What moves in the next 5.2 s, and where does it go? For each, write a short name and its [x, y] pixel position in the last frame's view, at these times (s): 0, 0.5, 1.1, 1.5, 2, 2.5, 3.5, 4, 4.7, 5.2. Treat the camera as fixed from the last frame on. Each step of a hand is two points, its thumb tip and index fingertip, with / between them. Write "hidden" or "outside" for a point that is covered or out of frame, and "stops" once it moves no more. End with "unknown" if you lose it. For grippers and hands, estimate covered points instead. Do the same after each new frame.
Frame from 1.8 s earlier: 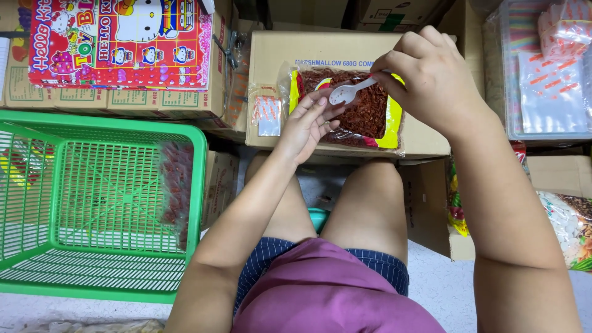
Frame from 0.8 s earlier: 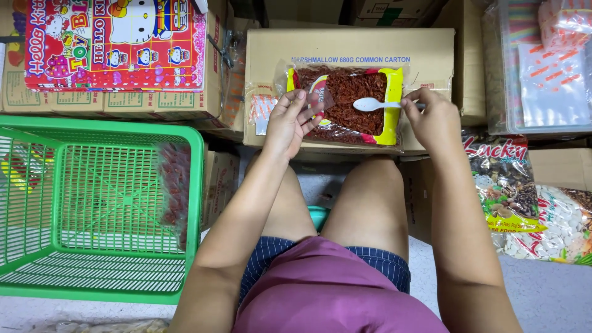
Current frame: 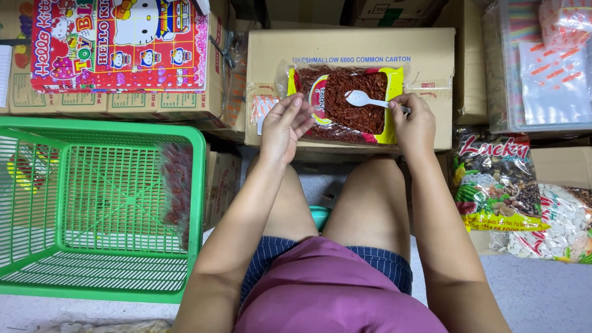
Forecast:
white plastic spoon: [377, 103] [378, 104] [395, 98] [388, 112] [393, 100] [380, 102] [399, 98] [395, 97] [394, 99] [388, 97]
small clear plastic pouch: [303, 109] [305, 110] [324, 105] [318, 104] [317, 104] [315, 105] [332, 102] [339, 101] [341, 100] [343, 104]
left hand: [299, 101]/[300, 96] [305, 103]/[304, 97] [316, 100]/[316, 94] [309, 97]/[309, 93] [309, 100]/[309, 94] [307, 99]/[308, 94] [321, 96]/[321, 91] [329, 94]/[329, 89] [335, 93]/[334, 89] [337, 97]/[336, 90]
right hand: [393, 102]/[396, 101] [394, 104]/[396, 103] [412, 97]/[414, 96] [404, 108]/[407, 108] [407, 103]/[412, 102] [395, 104]/[397, 103] [418, 99]/[422, 99] [414, 99]/[418, 100] [409, 102]/[417, 101] [404, 95]/[415, 93]

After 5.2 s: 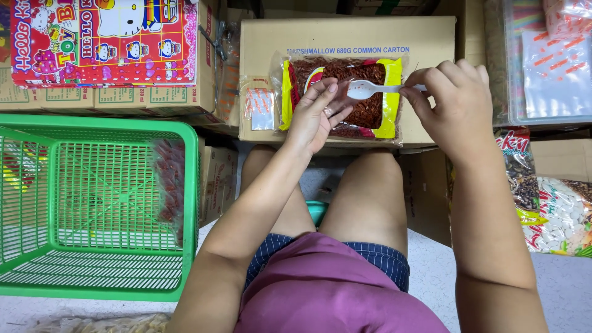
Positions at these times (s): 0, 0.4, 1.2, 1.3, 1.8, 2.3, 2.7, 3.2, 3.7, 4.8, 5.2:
white plastic spoon: [386, 89] [381, 88] [382, 99] [383, 101] [396, 105] [391, 110] [385, 103] [393, 106] [394, 113] [393, 108] [384, 114]
small clear plastic pouch: [339, 97] [343, 101] [348, 107] [350, 108] [354, 105] [350, 104] [342, 105] [348, 103] [350, 102] [347, 107] [353, 106]
left hand: [334, 89]/[333, 82] [333, 91]/[336, 82] [341, 91]/[354, 82] [342, 93]/[358, 85] [340, 95]/[354, 83] [335, 91]/[346, 84] [334, 88]/[341, 79] [336, 85]/[346, 80] [345, 94]/[342, 74] [340, 88]/[350, 85] [351, 92]/[357, 88]
right hand: [402, 87]/[414, 85] [392, 82]/[406, 77] [401, 94]/[411, 83] [399, 104]/[409, 84] [427, 106]/[431, 104] [418, 107]/[410, 113] [410, 102]/[401, 111] [422, 107]/[407, 112] [427, 115]/[413, 120] [429, 111]/[410, 113] [413, 115]/[398, 121]

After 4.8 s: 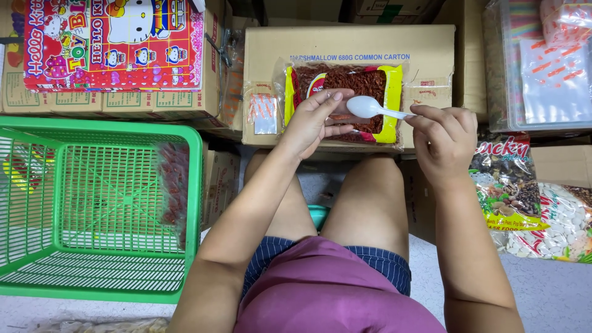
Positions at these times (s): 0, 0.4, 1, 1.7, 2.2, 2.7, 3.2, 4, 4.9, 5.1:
white plastic spoon: [392, 113] [383, 118] [390, 115] [390, 115] [387, 93] [379, 102] [382, 93] [395, 116] [371, 109] [375, 109]
small clear plastic pouch: [348, 111] [353, 111] [348, 108] [325, 103] [316, 100] [316, 98] [308, 97] [305, 99] [313, 100] [312, 98]
left hand: [341, 93]/[351, 91] [351, 97]/[357, 93] [342, 89]/[351, 90] [315, 90]/[321, 91] [306, 89]/[312, 89] [308, 88]/[313, 87] [297, 85]/[303, 85] [295, 90]/[301, 90] [304, 90]/[309, 89] [303, 87]/[308, 86]
right hand: [427, 115]/[409, 118] [412, 120]/[397, 125] [426, 120]/[406, 120] [408, 115]/[406, 110] [401, 93]/[401, 87] [388, 105]/[390, 99] [393, 96]/[393, 94] [402, 118]/[407, 111] [372, 112]/[374, 103] [379, 113]/[381, 103]

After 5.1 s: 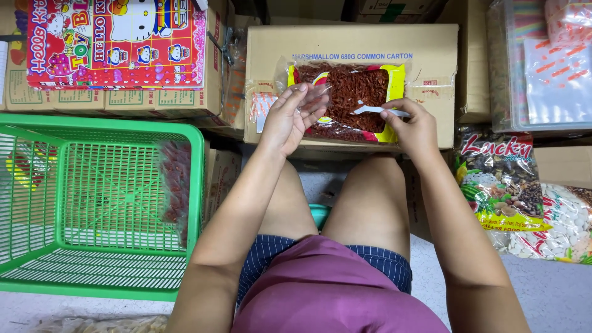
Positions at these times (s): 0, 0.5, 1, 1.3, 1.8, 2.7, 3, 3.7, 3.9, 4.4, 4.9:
white plastic spoon: [377, 109] [396, 102] [387, 107] [398, 96] [396, 97] [383, 78] [397, 69] [385, 88] [392, 83] [404, 83] [389, 100]
small clear plastic pouch: [314, 98] [328, 97] [325, 97] [331, 96] [342, 96] [350, 93] [355, 92] [356, 111] [358, 113] [358, 114] [350, 129]
left hand: [306, 86]/[311, 86] [322, 84]/[326, 86] [316, 84]/[321, 85] [323, 83]/[328, 83] [334, 85]/[340, 85] [344, 102]/[349, 79] [351, 106]/[346, 88] [364, 123]/[366, 111] [357, 120]/[366, 106] [358, 123]/[365, 113] [358, 126]/[368, 121]
right hand: [382, 113]/[384, 103] [406, 105]/[409, 97] [396, 111]/[399, 102] [409, 100]/[413, 90] [404, 98]/[408, 88] [395, 75]/[397, 71] [417, 61]/[417, 60] [407, 84]/[403, 77] [414, 79]/[408, 71] [428, 76]/[418, 67] [407, 96]/[399, 87]

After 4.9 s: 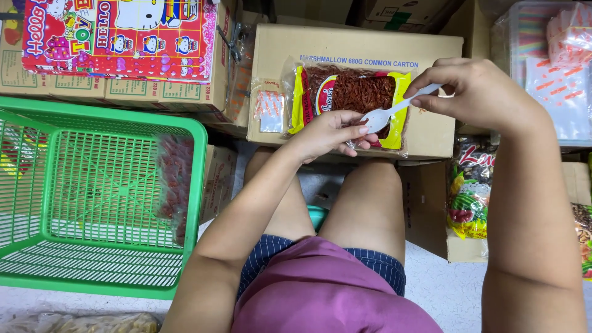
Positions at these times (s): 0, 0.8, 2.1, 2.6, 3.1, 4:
white plastic spoon: [400, 106] [429, 82] [390, 115] stops
small clear plastic pouch: [357, 132] [342, 110] [135, 200] [169, 205] [166, 206] [168, 200]
left hand: [366, 130]/[376, 125] [319, 99]/[348, 103] [129, 197]/[135, 194] [162, 212]/[160, 202] [156, 209]/[155, 206] [161, 209]/[156, 190]
right hand: [417, 103]/[410, 94] [447, 89]/[444, 80] unknown

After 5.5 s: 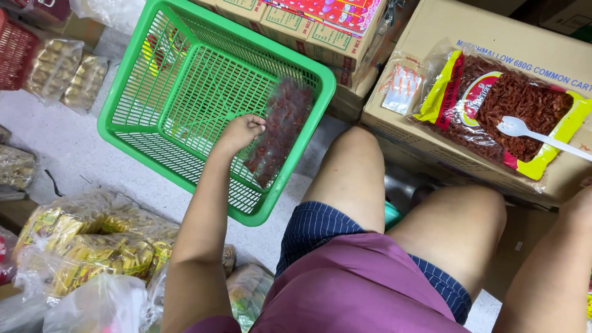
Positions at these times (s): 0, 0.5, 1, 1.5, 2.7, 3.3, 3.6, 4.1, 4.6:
small clear plastic pouch: hidden hidden [404, 91] [400, 91] [439, 151] [476, 171] [477, 171] [473, 170] [470, 168]
left hand: [263, 130]/[264, 125] [263, 104]/[262, 94] [393, 118]/[404, 104] [388, 118]/[395, 109] [426, 150]/[417, 148] [471, 173]/[470, 171] [468, 172]/[471, 161] [469, 164]/[474, 160] [465, 162]/[470, 158]

